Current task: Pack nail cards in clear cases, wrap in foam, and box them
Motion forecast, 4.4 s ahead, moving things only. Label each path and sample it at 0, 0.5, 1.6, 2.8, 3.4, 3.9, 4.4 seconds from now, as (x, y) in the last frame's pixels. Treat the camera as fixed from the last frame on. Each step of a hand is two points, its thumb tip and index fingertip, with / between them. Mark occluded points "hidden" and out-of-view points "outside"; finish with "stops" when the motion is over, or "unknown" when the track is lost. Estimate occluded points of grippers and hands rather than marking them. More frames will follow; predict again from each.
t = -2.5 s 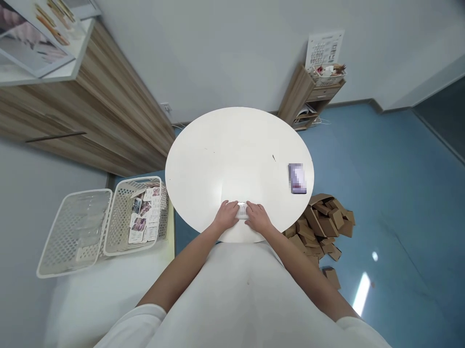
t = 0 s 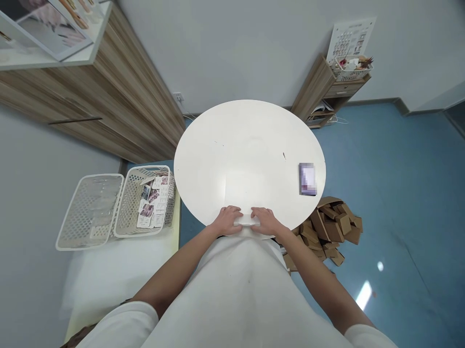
left hand: (241, 227)/(244, 217) (230, 206)/(225, 212) (240, 216)/(246, 207) (231, 217)/(227, 214) (241, 218)/(244, 219) (241, 224)/(245, 212) (243, 226)/(243, 216)
right hand: (253, 227)/(251, 219) (257, 202)/(258, 204) (258, 205)/(261, 202) (244, 222)/(243, 214) (242, 221)/(242, 208) (241, 229)/(241, 209) (246, 226)/(246, 223)

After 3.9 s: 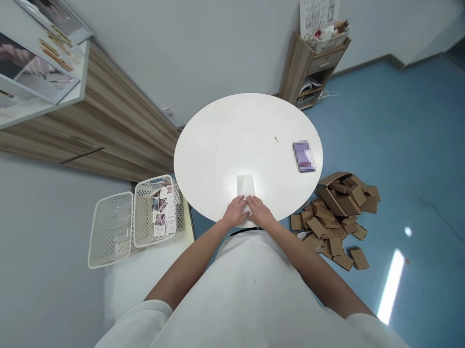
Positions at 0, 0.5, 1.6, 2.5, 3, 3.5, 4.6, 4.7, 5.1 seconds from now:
white foam wrapping sheet: (246, 189) (248, 199) (252, 199) (208, 187) (192, 182) stops
left hand: (247, 213)/(249, 201) (249, 214)/(247, 205) (245, 203)/(240, 196) (207, 198)/(201, 191) (192, 191)/(186, 186) (192, 197)/(181, 193) (206, 302)/(193, 284) (199, 317)/(186, 299) outside
right hand: (249, 218)/(244, 199) (252, 213)/(252, 211) (256, 214)/(257, 199) (212, 201)/(216, 185) (193, 195)/(198, 178) (200, 196)/(204, 177) (211, 261)/(207, 252) (205, 277)/(200, 266) (205, 324)/(196, 310)

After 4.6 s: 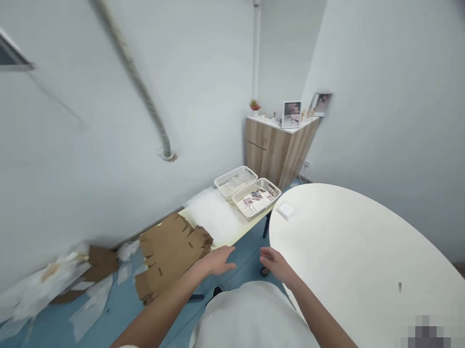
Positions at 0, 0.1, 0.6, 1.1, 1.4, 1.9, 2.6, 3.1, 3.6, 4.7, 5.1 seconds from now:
brown cardboard mailer box: (173, 253) (173, 253) (166, 254) (166, 254) (165, 254) (160, 256) (158, 247) (190, 223) (283, 236) (325, 264) (324, 259)
left hand: (235, 266)/(235, 249) (224, 265)/(225, 248) (176, 279)/(177, 268) (178, 281)/(178, 273) (173, 273)/(176, 278) (158, 278)/(164, 276) (142, 268)/(140, 260) (161, 250)/(165, 245) (245, 241)/(247, 235) (292, 245)/(294, 243) (294, 247)/(296, 240)
right hand: (261, 256)/(259, 249) (249, 256)/(248, 249) (210, 274)/(212, 261) (197, 260)/(200, 247) (190, 263)/(189, 250) (187, 249)/(194, 239) (195, 238)/(193, 227) (224, 230)/(226, 216) (319, 280)/(323, 263) (353, 329)/(353, 310) (348, 317)/(351, 304)

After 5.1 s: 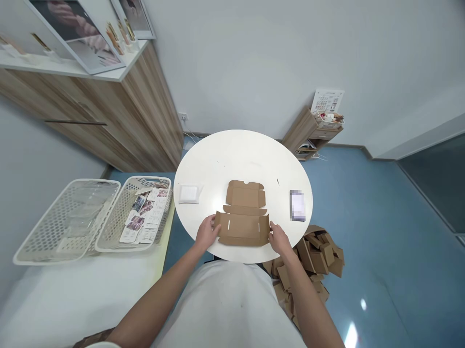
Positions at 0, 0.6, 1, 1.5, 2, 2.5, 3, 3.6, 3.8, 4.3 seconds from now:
brown cardboard mailer box: (243, 216) (245, 214) (243, 209) (243, 216) (243, 225) (240, 225) (239, 225) (233, 230) stops
left hand: (219, 226)/(217, 216) (234, 253)/(235, 220) (234, 245)/(236, 211) (231, 244)/(237, 214) (231, 249)/(235, 222) (215, 240)/(215, 231) (223, 246)/(226, 240) (218, 245)/(214, 236) (219, 241)/(217, 239) (221, 236)/(218, 235)
right hand: (272, 234)/(269, 223) (264, 205)/(267, 197) (262, 199)/(258, 196) (262, 213)/(260, 205) (253, 255)/(250, 223) (251, 251)/(248, 222) (247, 253)/(244, 222) (242, 259)/(239, 225) (244, 262)/(240, 226) (245, 263)/(240, 228)

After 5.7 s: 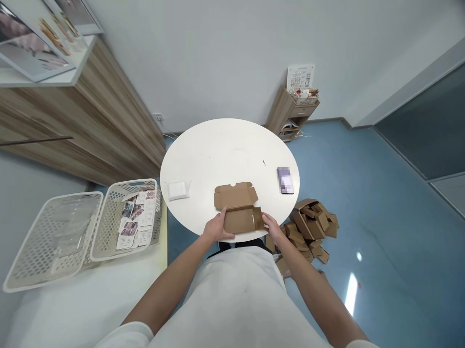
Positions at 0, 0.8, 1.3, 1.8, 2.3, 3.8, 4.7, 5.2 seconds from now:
white foam wrapping sheet: (178, 190) (178, 190) (178, 190) (178, 190) (178, 190) (178, 192) (254, 185) (252, 186)
brown cardboard mailer box: (238, 210) (253, 198) (249, 185) (249, 181) (252, 176) stops
left hand: (235, 238)/(227, 208) (247, 223)/(232, 206) (245, 209)/(234, 201) (247, 208)/(234, 198) (250, 204)/(237, 194) (174, 198)/(172, 192) (248, 193)/(244, 184) (247, 196)/(243, 189)
right hand: (262, 216)/(258, 213) (265, 213)/(268, 208) (262, 205)/(263, 197) (260, 205)/(263, 193) (262, 201)/(268, 188) (180, 199)/(186, 188) (260, 195)/(259, 179) (264, 192)/(262, 181)

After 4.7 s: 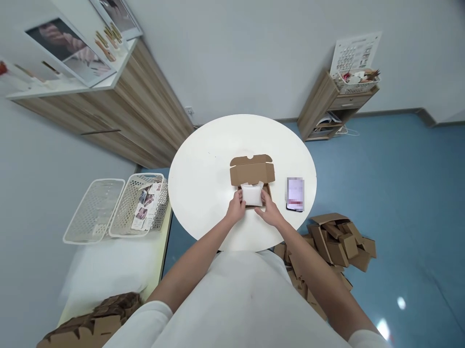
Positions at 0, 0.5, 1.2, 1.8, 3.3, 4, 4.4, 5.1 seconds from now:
white foam wrapping sheet: (252, 195) (251, 196) (232, 208) (224, 216) hidden hidden hidden hidden
brown cardboard mailer box: (252, 181) (252, 181) (236, 195) (227, 202) (222, 224) stops
left hand: (245, 203)/(243, 192) (244, 206)/(241, 196) (220, 219)/(221, 213) (198, 186)/(205, 188) (208, 225)/(210, 217) (209, 242)/(207, 216) (207, 221)/(207, 207) (202, 217)/(205, 211)
right hand: (256, 209)/(260, 189) (264, 205)/(265, 191) (243, 226)/(248, 210) (265, 205)/(264, 202) (247, 244)/(238, 226) (229, 245)/(240, 223) (238, 222)/(239, 215) (236, 225)/(241, 213)

